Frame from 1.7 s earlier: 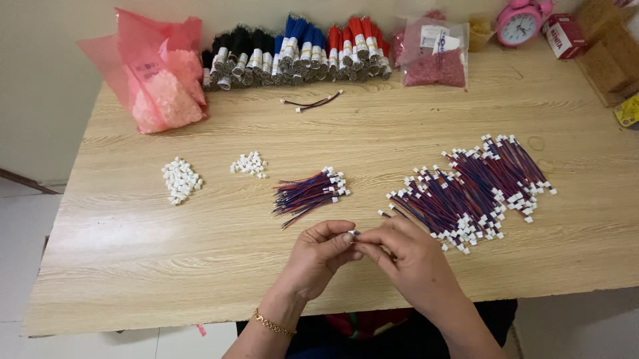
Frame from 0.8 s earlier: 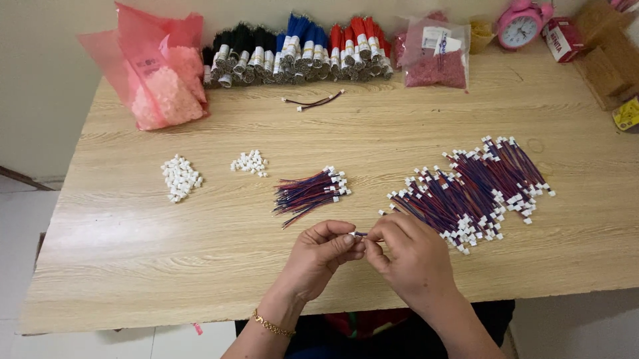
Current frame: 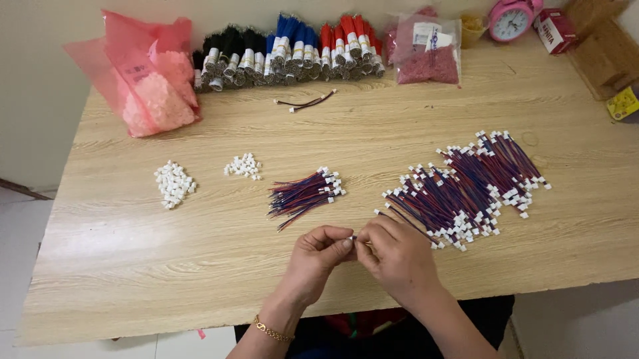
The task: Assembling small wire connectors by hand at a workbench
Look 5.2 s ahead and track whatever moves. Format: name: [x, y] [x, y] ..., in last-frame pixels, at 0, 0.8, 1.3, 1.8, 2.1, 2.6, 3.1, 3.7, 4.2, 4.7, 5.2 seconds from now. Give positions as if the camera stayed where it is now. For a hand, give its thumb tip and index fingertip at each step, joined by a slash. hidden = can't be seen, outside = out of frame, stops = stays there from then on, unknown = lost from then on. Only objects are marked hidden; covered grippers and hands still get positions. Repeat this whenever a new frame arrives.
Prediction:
three-wire cable with white plugs: [361, 240] [408, 230] stops
red, blue and black wire cable: hidden [313, 207] [332, 223] [339, 234] [347, 232] [335, 241] [354, 227] [342, 229] [343, 225] [344, 221] [338, 222]
left hand: [349, 244]/[348, 236] [310, 215]/[307, 211] [335, 228]/[336, 207] [342, 235]/[346, 240] [338, 236]/[340, 220] [348, 240]/[350, 246] [326, 230]/[326, 241] [331, 233]/[333, 241] [335, 224]/[333, 224] [333, 220]/[331, 223] [320, 221]/[323, 224]
right hand: [361, 238]/[364, 242] [335, 213]/[339, 205] [344, 224]/[344, 219] [366, 234]/[367, 226] [376, 234]/[378, 218] [359, 244]/[358, 231] [386, 227]/[387, 205] [343, 233]/[342, 226] [343, 229]/[345, 235] [343, 223]/[342, 227] [341, 223]/[341, 216]

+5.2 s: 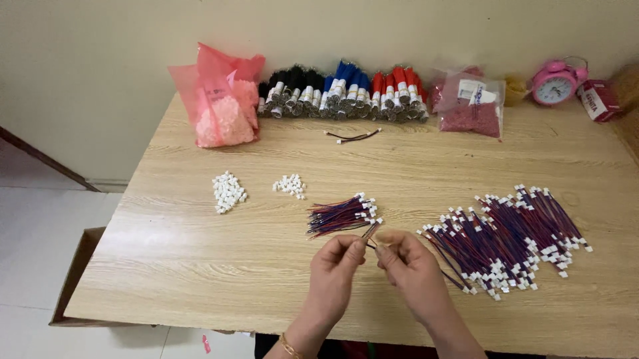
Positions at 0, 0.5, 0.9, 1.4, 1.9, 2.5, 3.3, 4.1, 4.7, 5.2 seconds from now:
red, blue and black wire cable: [378, 248] [375, 246] [368, 239] [376, 249] [385, 257] [391, 262] [398, 265] [392, 260] [414, 270] [394, 259]
small white connector housing: hidden hidden hidden [361, 240] [371, 250] [373, 255] [382, 258] [375, 251] [395, 264] [379, 254]
left hand: [363, 244]/[365, 248] [327, 220]/[325, 203] [305, 194]/[302, 195] [355, 237]/[356, 233] [364, 248]/[368, 243] [367, 252]/[372, 247] [374, 255]/[379, 251] [368, 246]/[372, 245] [387, 261]/[390, 257] [373, 251]/[376, 248]
right hand: [380, 251]/[381, 244] [373, 247]/[373, 254] [364, 239]/[365, 248] [376, 249]/[377, 261] [388, 260]/[391, 271] [393, 265]/[395, 276] [400, 268]/[397, 278] [391, 275]/[383, 264] [419, 281]/[424, 288] [398, 266]/[400, 269]

